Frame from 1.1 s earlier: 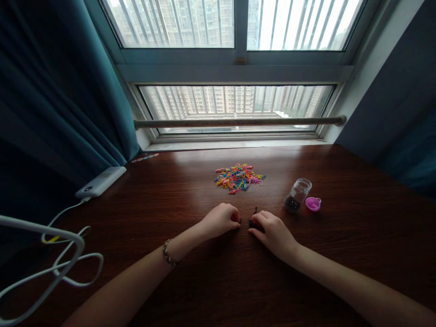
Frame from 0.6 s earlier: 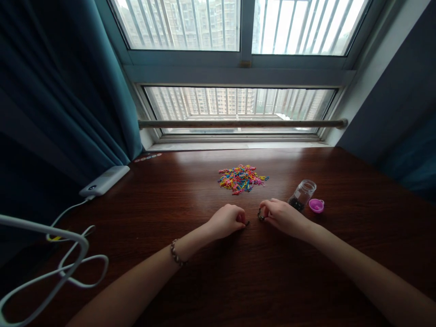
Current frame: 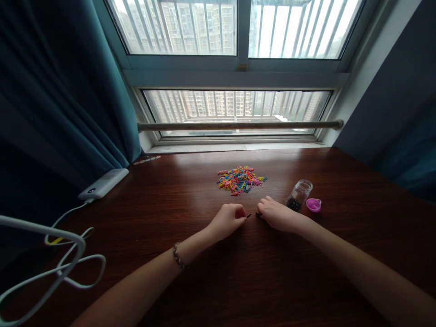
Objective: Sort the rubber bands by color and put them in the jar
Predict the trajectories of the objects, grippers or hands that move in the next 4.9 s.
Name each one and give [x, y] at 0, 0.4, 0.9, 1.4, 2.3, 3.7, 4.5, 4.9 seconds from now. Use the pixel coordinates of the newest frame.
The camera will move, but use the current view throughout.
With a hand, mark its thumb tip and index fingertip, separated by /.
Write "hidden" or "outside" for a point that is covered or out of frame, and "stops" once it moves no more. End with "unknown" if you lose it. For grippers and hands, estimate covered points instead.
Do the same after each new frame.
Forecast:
bunch of black rubber bands: [258, 214] [261, 208] [259, 212] [250, 207] [308, 175] hidden hidden hidden
left hand: [245, 219]/[246, 221] [247, 214]/[247, 216] [249, 213]/[246, 214] [254, 215]/[253, 215] [274, 247]/[280, 232] [276, 248]/[277, 242] stops
right hand: [262, 214]/[262, 215] [265, 209]/[263, 211] [267, 213]/[261, 215] [249, 210]/[251, 208] [314, 182]/[304, 178] [304, 180]/[303, 184] [304, 185]/[301, 186] [306, 182]/[304, 182]

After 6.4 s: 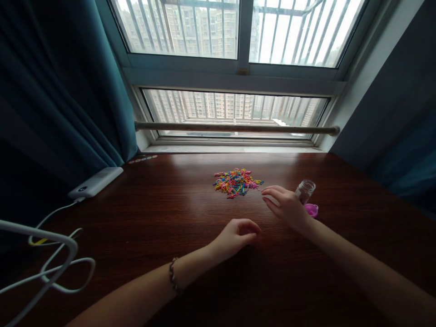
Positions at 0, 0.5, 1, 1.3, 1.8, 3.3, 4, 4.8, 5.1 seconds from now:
pink rubber band: hidden hidden hidden hidden hidden hidden hidden [216, 185] [223, 201]
left hand: [261, 237]/[263, 234] [217, 189]/[214, 189] [215, 186]/[215, 187] [216, 186]/[215, 182] [215, 182]/[214, 186] [218, 187]/[219, 187] [218, 188]/[221, 186] [217, 184]/[216, 184] [237, 213]/[240, 215]
right hand: [268, 198]/[262, 196] [255, 186]/[252, 186] [256, 186]/[253, 186] [256, 187]/[253, 186] [256, 187]/[253, 186] [258, 186]/[256, 185] [240, 196]/[238, 200] [256, 186]/[254, 184] [254, 188]/[254, 184]

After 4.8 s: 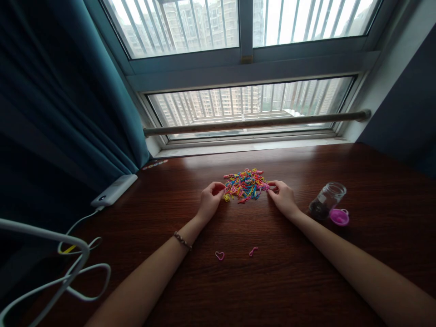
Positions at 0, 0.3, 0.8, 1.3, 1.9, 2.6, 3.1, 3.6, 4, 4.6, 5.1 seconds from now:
pink rubber band: [225, 188] [234, 206] [254, 248] [252, 264] stops
magenta rubber band: hidden hidden hidden [271, 183] [244, 254] stops
pink rubber band: hidden hidden hidden hidden hidden hidden hidden hidden hidden [267, 187] [254, 198]
left hand: [226, 189]/[226, 188] [249, 223]/[253, 225] [253, 251]/[256, 251] [243, 222]/[242, 221] [221, 190]/[223, 185] [223, 196]/[233, 190] [223, 193]/[229, 188] [222, 188]/[223, 186] [221, 188]/[224, 187] [220, 190]/[223, 190] [222, 191]/[223, 192]
right hand: [270, 189]/[268, 185] [268, 190]/[267, 186] [271, 187]/[268, 188] [271, 182]/[271, 186] [249, 246]/[243, 241] [270, 184]/[268, 185] [270, 184]/[267, 185] [269, 190]/[267, 189] [270, 188]/[270, 189] [268, 186]/[271, 186] [257, 197]/[256, 197]

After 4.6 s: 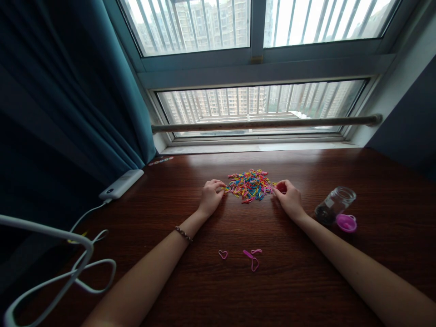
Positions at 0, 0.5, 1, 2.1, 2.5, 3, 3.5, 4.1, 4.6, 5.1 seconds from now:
pink rubber band: [272, 188] [259, 198] [258, 201] [250, 270] stops
light pink rubber band: hidden hidden [226, 188] [273, 257] [267, 268] stops
left hand: [225, 189]/[227, 189] [227, 190]/[227, 192] [225, 188]/[226, 186] [261, 247]/[266, 240] [234, 195]/[236, 195] [232, 193]/[234, 191] [232, 191]/[233, 190] stops
right hand: [274, 187]/[277, 188] [263, 198]/[261, 198] [260, 200]/[258, 199] [272, 188]/[269, 189] [276, 189]/[273, 188] [275, 191]/[270, 191] [276, 191]/[269, 190] [273, 190]/[273, 188] [274, 189]/[271, 189] [274, 186]/[272, 186]

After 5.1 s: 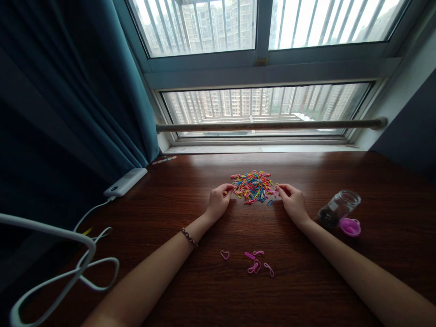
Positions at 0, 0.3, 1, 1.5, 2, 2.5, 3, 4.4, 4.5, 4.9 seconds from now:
pink rubber band: [276, 189] [265, 194] [265, 271] [265, 271] [265, 271] [265, 271] [265, 271] hidden hidden hidden
pink rubber band: hidden [235, 189] [256, 220] [256, 270] [256, 270] [256, 270] [256, 270] hidden hidden hidden
pink rubber band: hidden hidden hidden [274, 190] [272, 189] [257, 226] [242, 238] [242, 238] [242, 238] hidden
magenta rubber band: hidden hidden hidden hidden hidden hidden [248, 202] [245, 255] stops
pink rubber band: hidden hidden hidden hidden hidden hidden hidden [258, 221] [250, 231] [248, 245]
left hand: [233, 190]/[236, 189] [233, 190]/[236, 190] [254, 222]/[254, 220] [241, 199]/[241, 200] [233, 194]/[238, 194] [230, 193]/[230, 193] [245, 203]/[246, 204] [234, 193]/[236, 192] [233, 193]/[235, 192] [241, 198]/[243, 199]
right hand: [277, 187]/[275, 188] [267, 197]/[264, 196] [278, 189]/[278, 188] [278, 191]/[275, 190] [276, 188]/[275, 186] [260, 225]/[256, 224] [277, 192]/[273, 192] [267, 211]/[262, 215] [265, 224]/[260, 228] [281, 190]/[274, 189]

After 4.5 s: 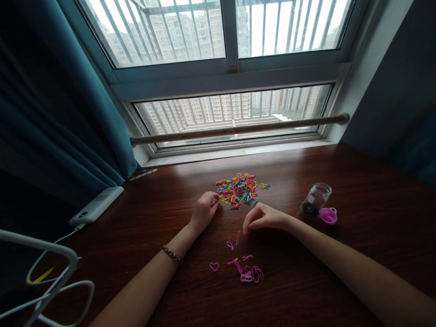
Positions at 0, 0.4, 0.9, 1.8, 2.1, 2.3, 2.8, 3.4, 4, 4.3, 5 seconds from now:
pink rubber band: [238, 237] [236, 252] stops
light pink rubber band: hidden hidden hidden hidden hidden [221, 195] [238, 239] stops
left hand: [218, 200]/[220, 199] [226, 205]/[228, 205] [235, 235]/[235, 240] [221, 202]/[224, 198] [221, 198]/[220, 198] [220, 197]/[222, 196] [236, 233]/[236, 236] [221, 200]/[225, 198] [221, 202]/[225, 197] [216, 199]/[218, 200] [240, 234]/[242, 233]
right hand: [250, 228]/[245, 232] [264, 190]/[258, 190] [264, 189]/[259, 190] [260, 189]/[255, 192] [258, 193]/[253, 197] [258, 193]/[253, 196] [268, 185]/[262, 185] [246, 222]/[245, 235] [263, 186]/[258, 193] [257, 193]/[254, 200] [262, 187]/[257, 195]

